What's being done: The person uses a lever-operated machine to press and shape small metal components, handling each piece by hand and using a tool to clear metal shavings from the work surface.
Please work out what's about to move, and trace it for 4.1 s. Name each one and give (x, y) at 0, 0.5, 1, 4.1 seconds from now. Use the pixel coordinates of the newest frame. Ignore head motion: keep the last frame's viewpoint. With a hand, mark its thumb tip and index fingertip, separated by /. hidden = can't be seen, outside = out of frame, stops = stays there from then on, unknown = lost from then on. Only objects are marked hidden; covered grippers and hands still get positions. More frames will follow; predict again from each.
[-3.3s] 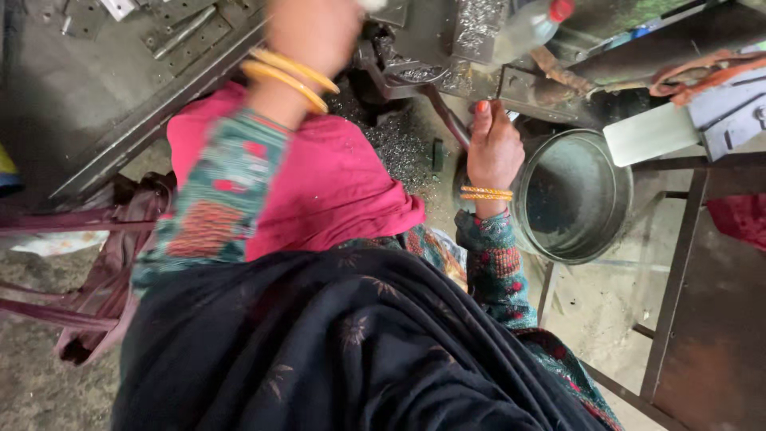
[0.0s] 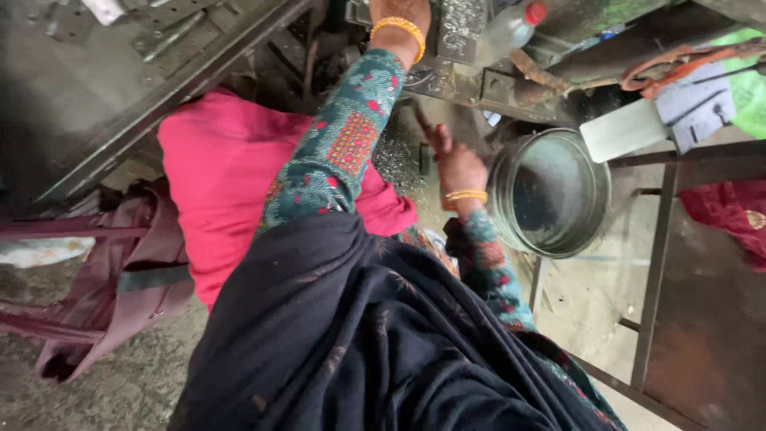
right hand: (438, 141)/(445, 146) (440, 130)/(446, 148) (443, 125)/(447, 140) (419, 146)/(436, 151)

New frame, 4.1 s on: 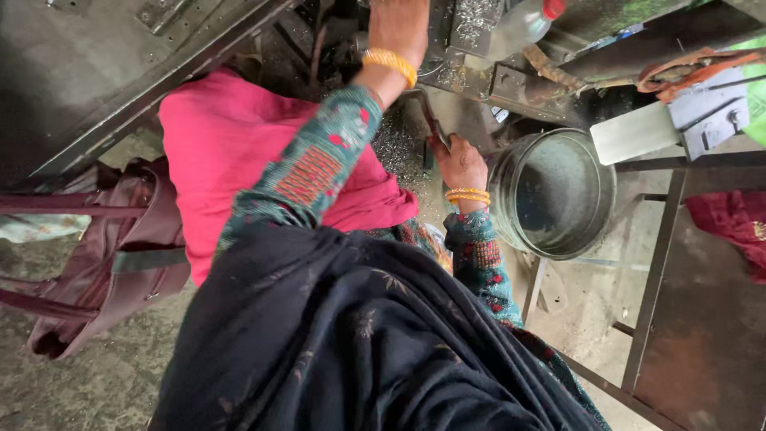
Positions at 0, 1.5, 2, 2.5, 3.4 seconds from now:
bent metal lever handle: (433, 125) (432, 129) (438, 121) (436, 117) (445, 108)
right hand: (433, 141)/(450, 148) (445, 148)/(450, 128) (457, 125)/(456, 151) (460, 121)/(467, 131) (467, 94)/(472, 115)

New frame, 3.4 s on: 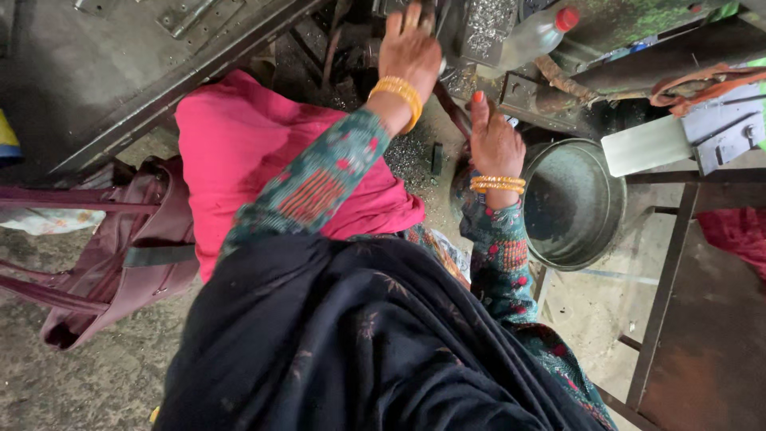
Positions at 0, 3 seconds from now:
bent metal lever handle: (456, 115) (432, 135)
left hand: (433, 56)/(423, 51) outside/(342, 2)
right hand: (478, 102)/(483, 123) (444, 154)/(452, 157)

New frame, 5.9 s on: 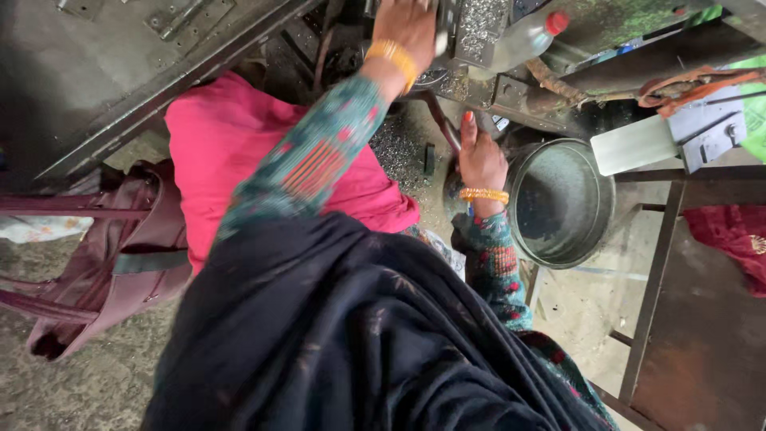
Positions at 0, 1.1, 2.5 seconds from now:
left hand: (421, 49)/(428, 21) (440, 31)/(433, 26) (434, 22)/(434, 24)
right hand: (470, 122)/(470, 146) (446, 137)/(457, 158) (453, 132)/(462, 154)

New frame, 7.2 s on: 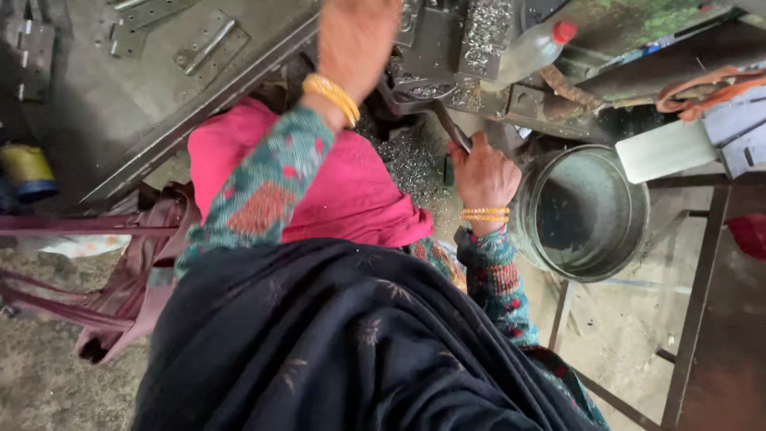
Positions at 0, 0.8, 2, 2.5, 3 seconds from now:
bent metal lever handle: (450, 126) (440, 152) (449, 156) (458, 116) (458, 114)
steel hinge: hidden (435, 35) hidden (440, 57) (446, 48)
left hand: (386, 12)/(382, 7) (434, 37)/(428, 18) (442, 3)/(443, 5) (420, 81)/(428, 60) (432, 48)/(431, 38)
right hand: (455, 140)/(479, 143) (440, 166)/(459, 167) (446, 158)/(463, 159) (454, 136)/(483, 141) (456, 136)/(483, 140)

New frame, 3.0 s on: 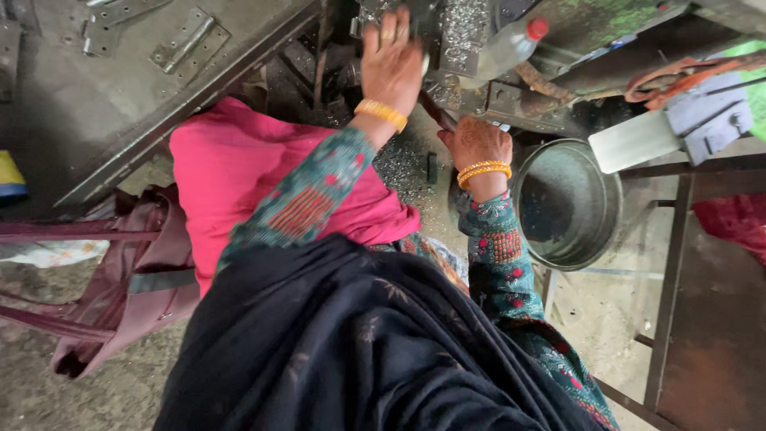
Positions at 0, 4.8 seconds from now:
bent metal lever handle: (438, 114) (430, 129)
left hand: (411, 51)/(409, 42) (303, 21)/(293, 19)

